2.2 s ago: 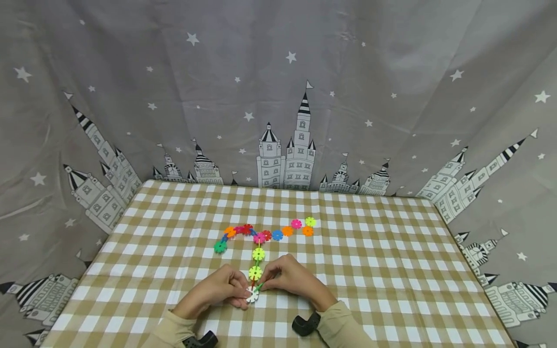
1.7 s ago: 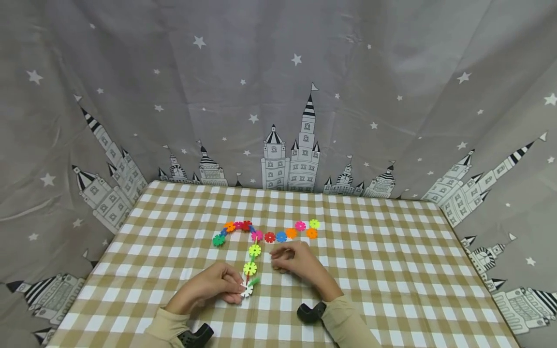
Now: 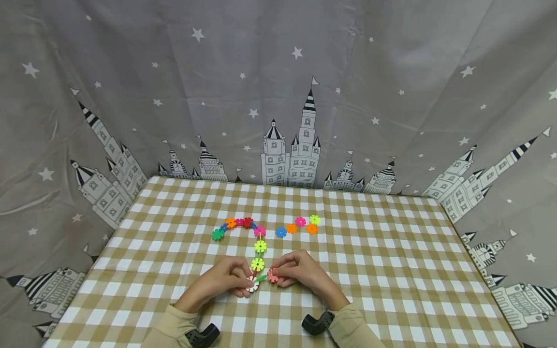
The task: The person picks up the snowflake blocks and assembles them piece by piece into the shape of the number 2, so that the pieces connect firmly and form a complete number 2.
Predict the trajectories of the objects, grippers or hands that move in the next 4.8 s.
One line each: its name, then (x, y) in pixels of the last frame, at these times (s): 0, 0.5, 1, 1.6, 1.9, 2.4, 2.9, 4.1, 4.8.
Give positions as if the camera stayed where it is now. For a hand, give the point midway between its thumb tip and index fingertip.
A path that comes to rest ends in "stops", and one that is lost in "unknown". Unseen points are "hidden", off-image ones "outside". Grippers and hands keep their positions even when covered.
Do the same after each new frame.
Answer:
blue snowflake block: (281, 232) (281, 232) (281, 232) (281, 232) (281, 233) (280, 239) (280, 262) (275, 270) (276, 269)
right hand: (262, 268) (257, 269) (253, 270) (273, 241) (272, 233) (269, 238) (270, 258) (265, 269) (265, 266)

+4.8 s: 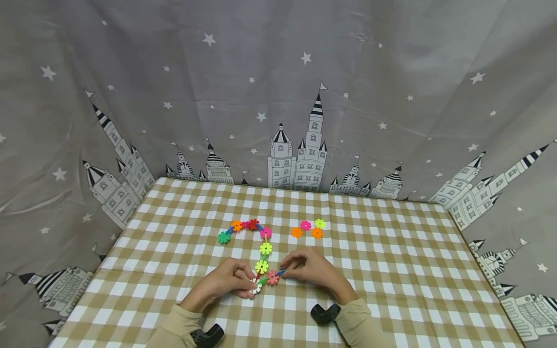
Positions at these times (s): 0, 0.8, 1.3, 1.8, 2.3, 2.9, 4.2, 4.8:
orange snowflake block: (297, 232) (296, 233) (296, 250) (293, 269) stops
right hand: (271, 269) (284, 233) (281, 252) (282, 264) (277, 261) (278, 261) (289, 252) (306, 232)

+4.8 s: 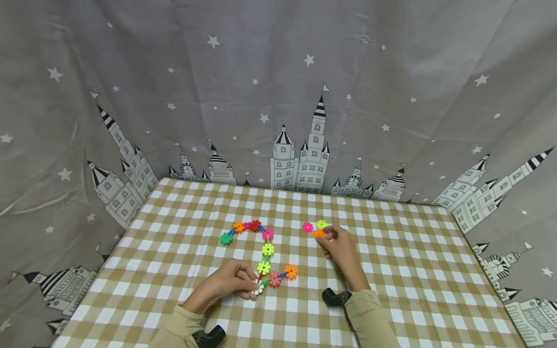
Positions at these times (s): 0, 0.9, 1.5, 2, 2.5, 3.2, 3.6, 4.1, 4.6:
orange snowflake block: (319, 234) (306, 262) (302, 268) stops
pink snowflake block: (307, 227) (307, 227) (307, 227) (307, 227) (307, 227) (307, 226) (309, 232) (311, 258) (311, 265)
right hand: (308, 233) (296, 258) (290, 268) (288, 269) (290, 265) (298, 227) (294, 231) (297, 254) (299, 257)

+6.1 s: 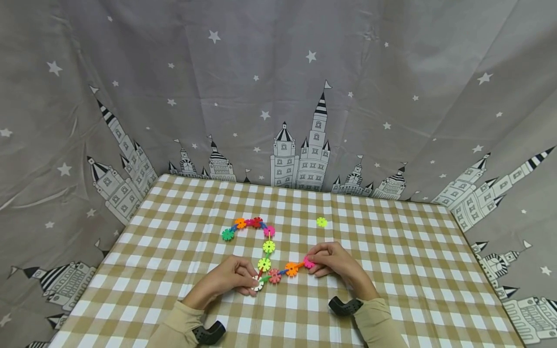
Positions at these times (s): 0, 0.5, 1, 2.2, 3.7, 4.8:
multicolored snowflake block chain: (269, 246) (269, 247) (269, 246) (282, 244) stops
pink snowflake block: (309, 263) (308, 264) (307, 262) (314, 275) stops
yellow-green snowflake block: (322, 222) (322, 222) (322, 222) (322, 222) (322, 222) (323, 268)
left hand: (248, 281) (248, 282) (248, 281) (286, 268) (293, 276) (292, 274)
right hand: (297, 255) (296, 258) (294, 255) (301, 269) (312, 233) (312, 265)

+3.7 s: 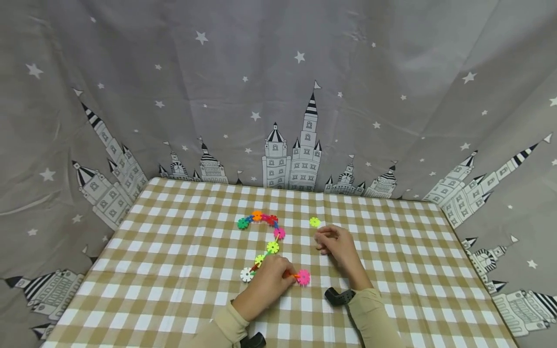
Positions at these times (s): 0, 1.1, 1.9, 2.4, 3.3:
yellow-green snowflake block: (315, 222) (316, 268) (312, 275) (311, 275) (312, 281)
left hand: (286, 277) (285, 275) (285, 275) (285, 275) (260, 255)
right hand: (305, 233) (306, 265) (303, 276) (301, 276) (293, 279)

